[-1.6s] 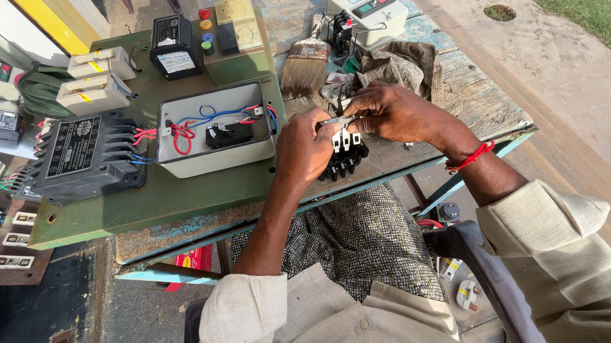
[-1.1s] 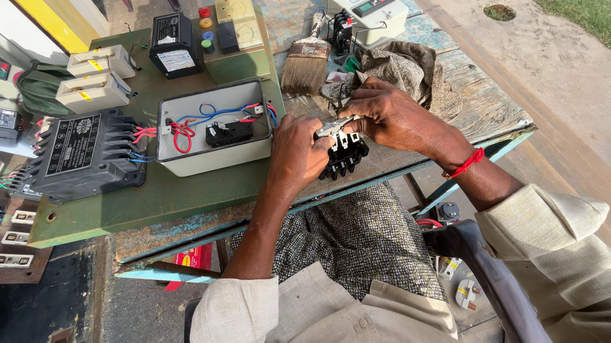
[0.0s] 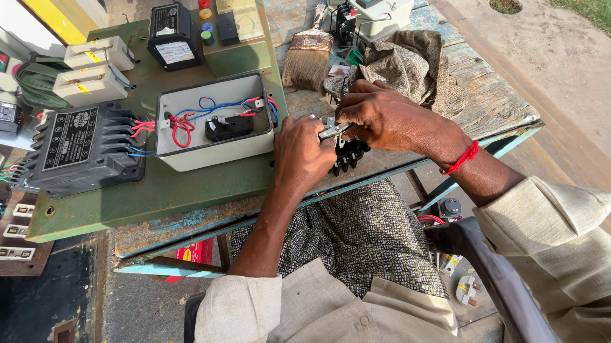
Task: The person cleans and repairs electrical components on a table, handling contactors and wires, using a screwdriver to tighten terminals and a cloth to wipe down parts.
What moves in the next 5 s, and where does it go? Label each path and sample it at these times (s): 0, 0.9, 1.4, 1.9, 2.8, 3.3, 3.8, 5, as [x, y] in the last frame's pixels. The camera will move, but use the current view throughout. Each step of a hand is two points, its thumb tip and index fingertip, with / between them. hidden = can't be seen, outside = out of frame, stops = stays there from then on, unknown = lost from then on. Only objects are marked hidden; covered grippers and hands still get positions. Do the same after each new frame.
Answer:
black contactor housing: [346, 152] [343, 157] [347, 157] [350, 160] [351, 160] [353, 162] [354, 162] [359, 162]
white and metal contact carrier: [336, 133] [337, 138] [341, 137] [344, 139] [347, 139] [348, 142] [349, 141] [355, 142]
left hand: [329, 143]/[323, 129] [333, 153]/[319, 150] [330, 151]/[324, 148] [329, 151]/[322, 147] [330, 149]/[326, 146] [332, 152]/[325, 146] [332, 156]/[324, 152] [336, 152]/[330, 149]
right hand: [347, 139]/[336, 122] [350, 145]/[340, 129] [351, 145]/[352, 132] [352, 147]/[350, 135] [354, 147]/[358, 137] [356, 149]/[355, 137] [355, 150]/[356, 137] [362, 148]/[353, 139]

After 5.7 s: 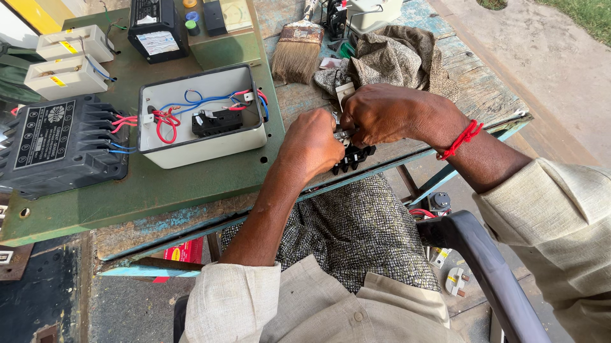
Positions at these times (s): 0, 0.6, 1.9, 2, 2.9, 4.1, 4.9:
black contactor housing: [351, 155] [351, 157] [346, 159] [347, 158] [350, 155] [349, 151] [350, 132]
left hand: [331, 146]/[324, 140] [330, 146]/[325, 139] [328, 155]/[332, 139] [327, 155]/[330, 142] [336, 151]/[328, 145] [338, 169]/[336, 124] [335, 157]/[339, 102]
right hand: [352, 141]/[365, 135] [354, 141]/[348, 134] [349, 148]/[338, 137] [350, 149]/[332, 135] [354, 146]/[346, 141] [356, 152]/[355, 139] [356, 138]/[357, 114]

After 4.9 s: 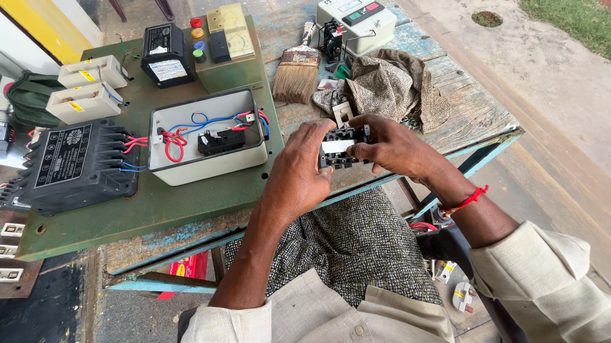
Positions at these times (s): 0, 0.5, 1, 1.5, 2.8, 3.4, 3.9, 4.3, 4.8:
black contactor housing: [344, 147] [332, 140] [326, 143] [320, 142] [337, 137] [310, 144] stops
white square coil with wires: [343, 112] [343, 112] [343, 112] [343, 112] [379, 95] [359, 152] [333, 147] [292, 117] [289, 119]
brown patterned cloth: [389, 86] [389, 86] [389, 86] [389, 86] [389, 86] [389, 86] [374, 80] stops
small reddish sandpaper piece: [327, 85] [327, 85] [327, 85] [327, 85] [327, 85] [327, 85] [327, 85] [327, 85] [333, 102]
left hand: [330, 170]/[332, 119] [327, 160]/[310, 116] [316, 161]/[305, 125] [308, 157]/[301, 122] [342, 152]/[330, 113] [343, 141]/[353, 131] [324, 128]/[333, 121] [295, 126]/[288, 99] [296, 138]/[297, 95]
right hand: [350, 152]/[351, 129] [337, 152]/[342, 125] [326, 156]/[328, 125] [338, 142]/[342, 115] [378, 93]/[378, 88] [381, 111]/[382, 94] [376, 109]/[384, 102] [335, 63]/[341, 67] [329, 82]/[335, 82]

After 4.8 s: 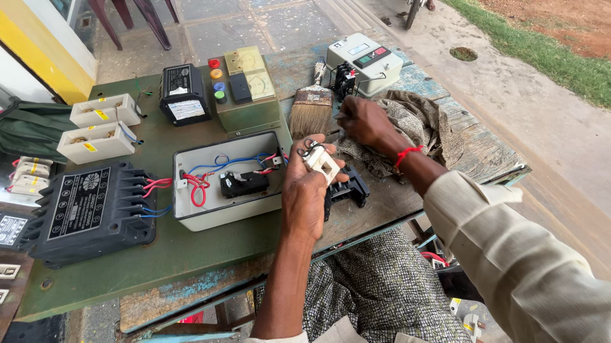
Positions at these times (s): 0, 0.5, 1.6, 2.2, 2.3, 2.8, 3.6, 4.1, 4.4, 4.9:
white square coil with wires: [322, 164] [332, 169] [357, 172] [340, 165] [332, 158] [321, 141] [333, 137] [337, 129] stops
small reddish sandpaper piece: [357, 142] [371, 167] [415, 154] [377, 130] [359, 129] [345, 175] stops
green and yellow screwdriver: [372, 117] [372, 117] [372, 117] [372, 117] [372, 117] [372, 117] [389, 84] [424, 45] [424, 55] [419, 58]
left hand: [324, 180]/[323, 138] [334, 184]/[344, 142] [357, 175]/[353, 142] [328, 142]/[340, 137] [321, 136]/[331, 132] [317, 117]/[325, 120] [329, 116]/[342, 115] [331, 109]/[345, 112] [331, 107]/[347, 114] [328, 111]/[342, 111]
right hand: [341, 120]/[346, 120] [376, 151]/[362, 151] [435, 142]/[424, 139] [381, 136]/[378, 122] [365, 134]/[360, 126] [359, 141]/[353, 131] [378, 105]/[383, 105] [458, 43]/[447, 44] [499, 46]/[466, 71] [496, 59]/[462, 81]

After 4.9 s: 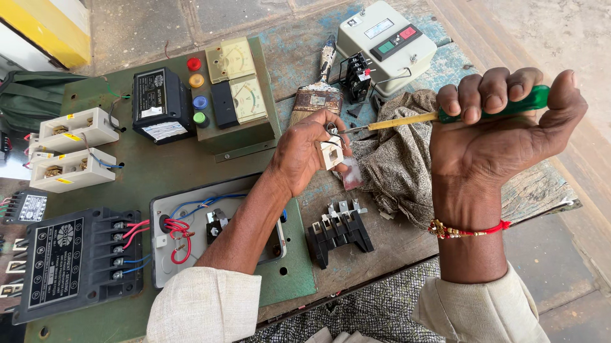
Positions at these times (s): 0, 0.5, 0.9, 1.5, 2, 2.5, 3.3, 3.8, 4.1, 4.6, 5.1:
white square coil with wires: [331, 152] [321, 140] [293, 118] [295, 119] [296, 118] [295, 118] [300, 120] [303, 117] [301, 121] stops
green and yellow screwdriver: [441, 116] [428, 121] [381, 152] [377, 167] [376, 169] [374, 167] [377, 169] [385, 163] stops
left hand: [323, 132]/[342, 128] [321, 130]/[333, 124] [291, 120]/[301, 112] [298, 128]/[303, 118] [296, 125]/[303, 117] [297, 126]/[303, 118] [302, 130]/[304, 123] [300, 127]/[305, 120] [303, 133]/[307, 123] [303, 133]/[307, 122] [303, 134]/[313, 122]
right hand: [569, 90]/[507, 115] [537, 113]/[486, 128] [417, 159]/[397, 150] [393, 168]/[377, 160] [380, 176]/[370, 170] [381, 169]/[367, 174] [390, 166]/[368, 173] [381, 176]/[378, 152] [389, 168]/[375, 163] [395, 160]/[376, 178] [396, 160]/[375, 179]

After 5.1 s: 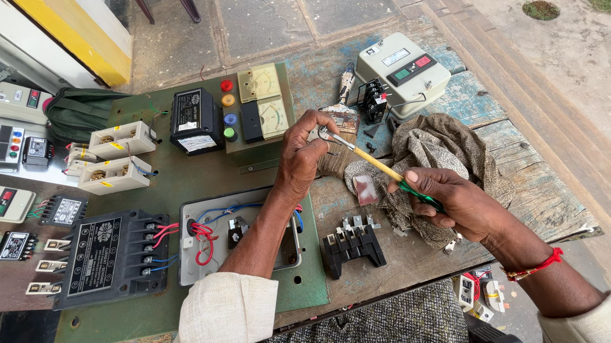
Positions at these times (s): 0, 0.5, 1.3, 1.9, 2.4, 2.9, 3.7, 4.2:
white square coil with wires: [320, 135] [320, 136] [324, 136] [322, 136] [322, 136] [330, 138] stops
left hand: [324, 147]/[333, 136] [323, 148]/[333, 136] [324, 145]/[335, 133] [325, 143]/[333, 134] [328, 145]/[334, 137] [331, 143]/[333, 138] [335, 141]/[340, 138] [337, 143]/[342, 141]
right hand: [412, 174]/[391, 192] [411, 175]/[391, 191] [410, 173]/[390, 185] [410, 174]/[390, 187] [412, 177]/[391, 189] [413, 179]/[394, 190] [409, 187]/[402, 182] [403, 188]/[407, 169]

